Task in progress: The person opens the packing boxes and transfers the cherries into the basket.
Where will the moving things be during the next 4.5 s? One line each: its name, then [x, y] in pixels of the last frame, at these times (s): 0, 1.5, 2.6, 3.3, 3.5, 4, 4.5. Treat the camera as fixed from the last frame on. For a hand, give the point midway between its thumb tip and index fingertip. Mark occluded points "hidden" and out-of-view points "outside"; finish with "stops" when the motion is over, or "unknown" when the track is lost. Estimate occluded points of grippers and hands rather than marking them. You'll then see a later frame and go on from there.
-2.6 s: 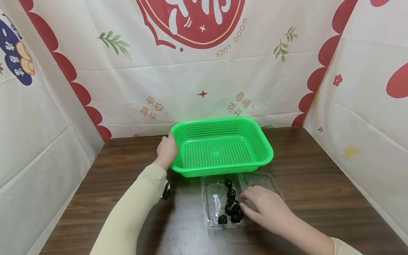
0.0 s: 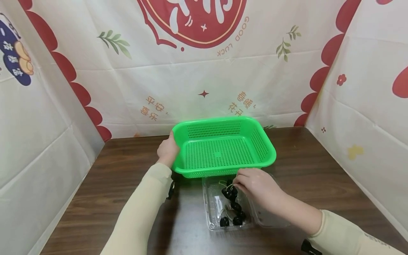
pair of dark cherries: [229, 193] [238, 155] [244, 142] [247, 139] [247, 139] [244, 137] [243, 137]
right hand: [241, 185] [252, 149] [259, 136] [261, 131] [262, 131] [259, 130] [257, 129]

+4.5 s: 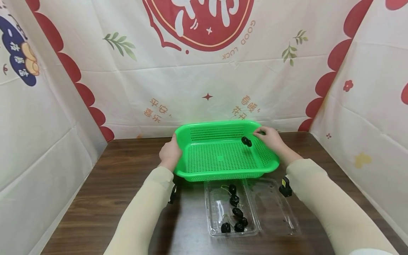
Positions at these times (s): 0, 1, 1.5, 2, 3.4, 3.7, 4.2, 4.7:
pair of dark cherries: [247, 142] [248, 147] [249, 150] stops
right hand: [260, 134] [258, 140] [257, 143] [256, 145] [256, 144] [256, 143] [255, 142] [254, 140]

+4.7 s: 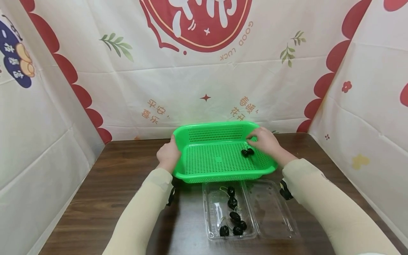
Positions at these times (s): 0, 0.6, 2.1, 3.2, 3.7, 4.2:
right hand: [253, 141] [245, 147] [226, 195] [231, 195] stops

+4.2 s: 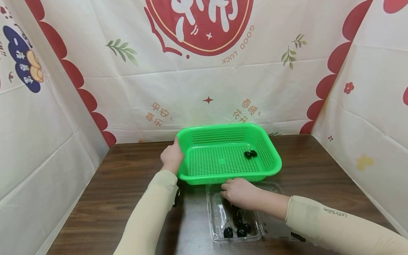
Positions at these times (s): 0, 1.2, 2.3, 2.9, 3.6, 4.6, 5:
pair of dark cherries: hidden [235, 202] [224, 196] [222, 188] [230, 169] [247, 156] [248, 157]
right hand: [236, 195] [241, 190] [237, 186] [241, 177] [250, 162] [264, 151] [264, 153]

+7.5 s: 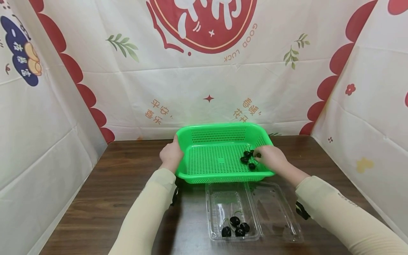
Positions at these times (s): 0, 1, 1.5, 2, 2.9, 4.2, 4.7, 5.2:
right hand: [260, 158] [259, 157] [259, 158] [259, 156] [258, 156] [245, 170] [239, 186] [234, 205]

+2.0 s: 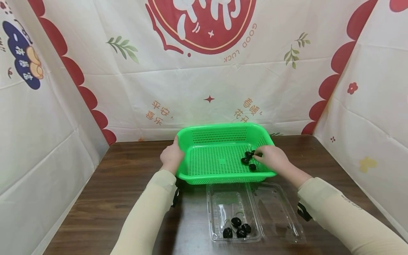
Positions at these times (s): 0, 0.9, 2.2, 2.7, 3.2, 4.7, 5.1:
right hand: [260, 157] [259, 157] [246, 171] [240, 187] [235, 206] [235, 225] [236, 220]

